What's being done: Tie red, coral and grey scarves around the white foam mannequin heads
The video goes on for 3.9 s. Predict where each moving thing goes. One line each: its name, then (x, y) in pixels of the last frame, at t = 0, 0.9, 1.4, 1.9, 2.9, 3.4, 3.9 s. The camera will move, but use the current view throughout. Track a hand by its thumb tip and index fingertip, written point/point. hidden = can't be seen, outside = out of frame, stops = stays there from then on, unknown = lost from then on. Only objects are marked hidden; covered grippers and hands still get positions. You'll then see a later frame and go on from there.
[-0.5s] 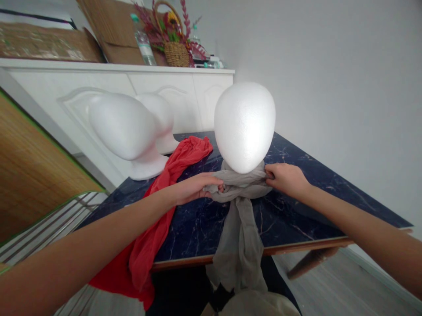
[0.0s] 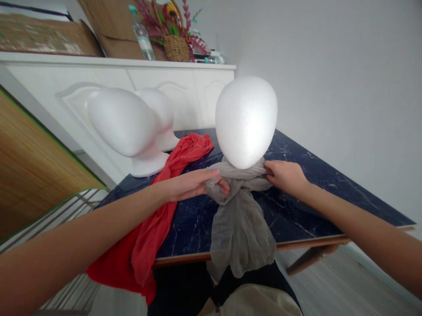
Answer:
grey scarf: (240, 211) (223, 216) (230, 226) (242, 218) (247, 208) (248, 210) (250, 213)
white foam mannequin head: (246, 125) (246, 125) (246, 125) (246, 125) (246, 125) (237, 130) (238, 129)
left hand: (223, 169)/(221, 188) (182, 263)/(218, 250) unknown
right hand: (271, 174)/(271, 175) (267, 172)/(267, 171) (267, 173)/(266, 172) (266, 174)/(266, 172) (268, 169)/(267, 162) (266, 163)/(264, 159) (265, 168)/(257, 153)

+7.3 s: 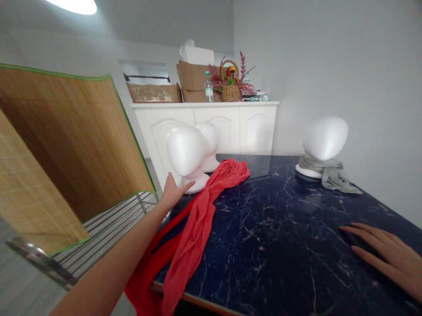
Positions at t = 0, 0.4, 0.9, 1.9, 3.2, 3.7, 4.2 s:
white foam mannequin head: (187, 155) (187, 155) (179, 138) hidden (286, 172) stops
coral scarf: (202, 211) (202, 211) (202, 211) (202, 211) (208, 208) (218, 174) hidden
left hand: (195, 182)/(173, 171) (200, 178)/(184, 169) (206, 167)/(194, 160) (252, 214)/(259, 200) (232, 170)/(232, 168) (240, 165)/(236, 162) unknown
right hand: (359, 250)/(342, 228) (354, 248)/(339, 228) (340, 224)/(333, 209) unknown

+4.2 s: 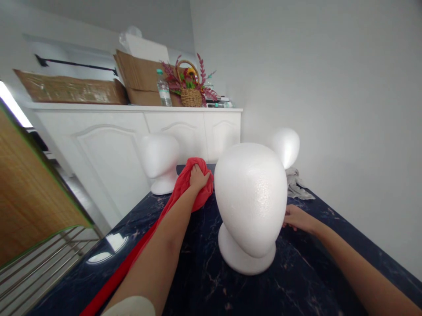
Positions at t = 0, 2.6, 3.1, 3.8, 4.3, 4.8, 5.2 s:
coral scarf: hidden (253, 106) (208, 165) (292, 251) (236, 289) (234, 291) (237, 289)
right hand: (271, 218)/(282, 226) (309, 108)/(310, 105) unknown

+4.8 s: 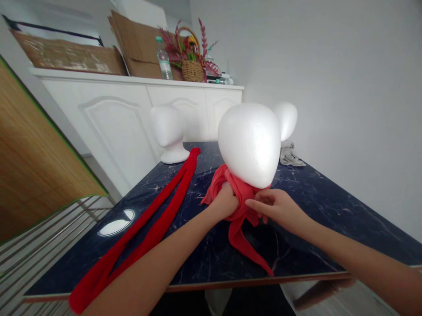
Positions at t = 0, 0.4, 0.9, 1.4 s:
left hand: (243, 194)/(251, 184) (247, 195)/(250, 195) (249, 201)/(249, 207) (262, 228)/(262, 238)
right hand: (245, 201)/(257, 212) (263, 197)/(270, 201) (269, 187)/(270, 185) (263, 185)/(261, 183)

